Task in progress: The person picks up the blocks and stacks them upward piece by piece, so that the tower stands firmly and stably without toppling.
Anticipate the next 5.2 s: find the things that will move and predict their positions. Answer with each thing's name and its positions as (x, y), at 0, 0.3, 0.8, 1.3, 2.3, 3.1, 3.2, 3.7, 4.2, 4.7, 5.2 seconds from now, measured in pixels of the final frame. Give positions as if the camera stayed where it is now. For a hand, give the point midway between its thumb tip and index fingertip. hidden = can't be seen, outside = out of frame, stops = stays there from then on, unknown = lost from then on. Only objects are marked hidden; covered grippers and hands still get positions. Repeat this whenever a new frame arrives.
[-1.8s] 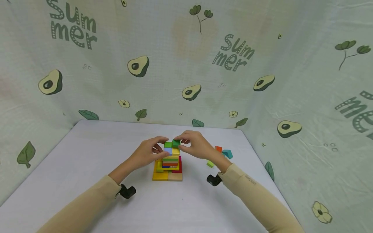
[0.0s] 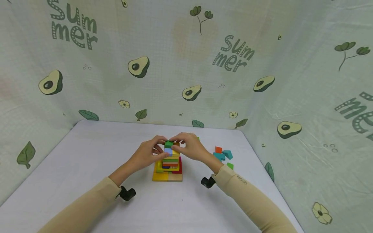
lime green square block: (210, 165) (210, 165) (210, 165) (210, 165) (193, 148) (177, 144) stops
right hand: (170, 146) (170, 146) (190, 149) (212, 164) (194, 150) (176, 146) (176, 146) (176, 146) (197, 150) (218, 164) (219, 167)

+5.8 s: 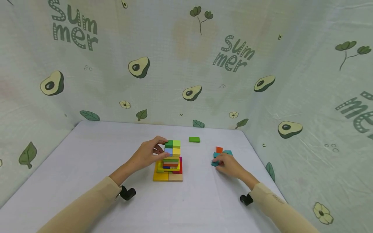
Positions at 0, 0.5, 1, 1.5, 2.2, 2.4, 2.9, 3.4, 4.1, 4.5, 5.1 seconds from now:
teal square block: (215, 164) (209, 161) (183, 151) (176, 151) (173, 151) (172, 151) (169, 150) stops
green square block: (230, 167) (230, 167) (230, 167) (230, 167) (230, 167) (230, 167) (230, 167) (230, 167) (230, 167) (231, 166) (210, 156)
right hand: (217, 166) (210, 163) (183, 153) (178, 155) (175, 155) (174, 155) (171, 155) (172, 155) (224, 164) (231, 168) (209, 160)

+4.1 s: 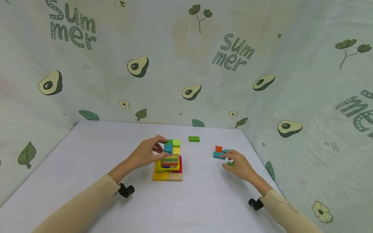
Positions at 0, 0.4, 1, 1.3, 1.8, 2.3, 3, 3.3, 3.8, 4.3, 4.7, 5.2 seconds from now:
green square block: (230, 164) (230, 165) (209, 156) (187, 149) (177, 148) stops
right hand: (224, 163) (231, 167) (209, 159) (186, 153) (176, 149) stops

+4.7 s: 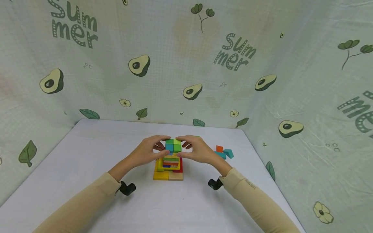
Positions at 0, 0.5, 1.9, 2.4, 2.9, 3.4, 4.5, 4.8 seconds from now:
long green rectangular block: (198, 137) (198, 137) (195, 139) (194, 143) (186, 135) (177, 139) (173, 139) (173, 139)
right hand: (176, 148) (177, 148) (196, 141) (196, 145) (189, 137) (180, 142) (180, 140) (203, 143)

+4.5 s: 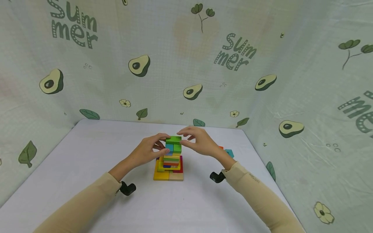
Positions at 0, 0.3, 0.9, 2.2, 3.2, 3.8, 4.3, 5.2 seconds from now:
long teal rectangular block: (220, 156) (220, 156) (220, 154) (194, 145) (174, 145) stops
right hand: (180, 140) (203, 143) (222, 157) (197, 150) (177, 149) (179, 149) (210, 144) (230, 155)

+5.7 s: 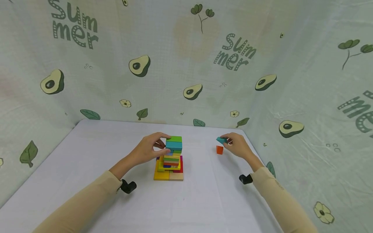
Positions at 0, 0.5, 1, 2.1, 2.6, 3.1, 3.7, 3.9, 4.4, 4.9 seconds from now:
teal triangular block: (222, 140) (191, 134) (175, 136) stops
orange triangular block: (220, 150) (220, 150) (220, 150) (220, 150) (220, 150) (219, 150) (215, 153) (212, 149) (190, 141) (174, 143)
right hand: (224, 142) (193, 137) (177, 137) (193, 135) (220, 147) (221, 151) (218, 154) (215, 151) (191, 143) (176, 143)

